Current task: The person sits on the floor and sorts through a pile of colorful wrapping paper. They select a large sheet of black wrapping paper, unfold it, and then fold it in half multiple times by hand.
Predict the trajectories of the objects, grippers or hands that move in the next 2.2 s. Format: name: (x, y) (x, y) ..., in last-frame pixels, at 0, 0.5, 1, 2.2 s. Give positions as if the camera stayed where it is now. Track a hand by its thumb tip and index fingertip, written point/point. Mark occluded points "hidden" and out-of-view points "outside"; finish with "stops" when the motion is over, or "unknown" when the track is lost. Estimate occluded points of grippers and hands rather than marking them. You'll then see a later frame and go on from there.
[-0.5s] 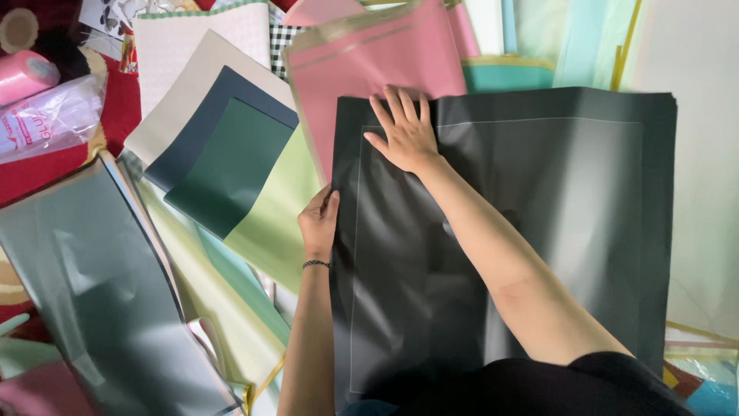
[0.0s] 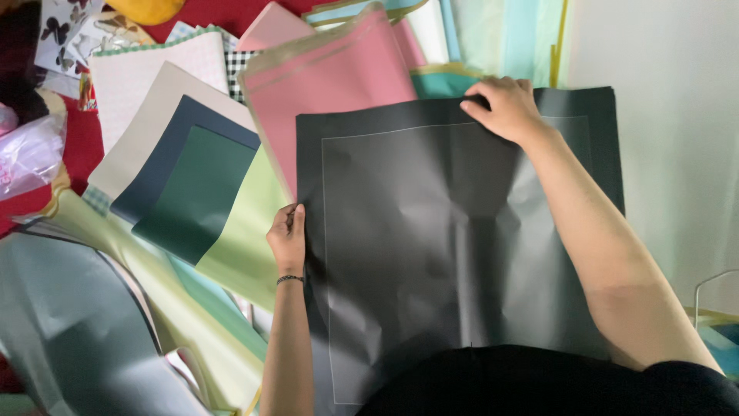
left hand: (301, 205)/(301, 206) (304, 206)/(304, 206) (304, 194)/(304, 198) (458, 282)/(451, 243)
right hand: (460, 106)/(465, 101) (482, 96)/(502, 104) (606, 99)/(642, 68) (585, 316)/(612, 304)

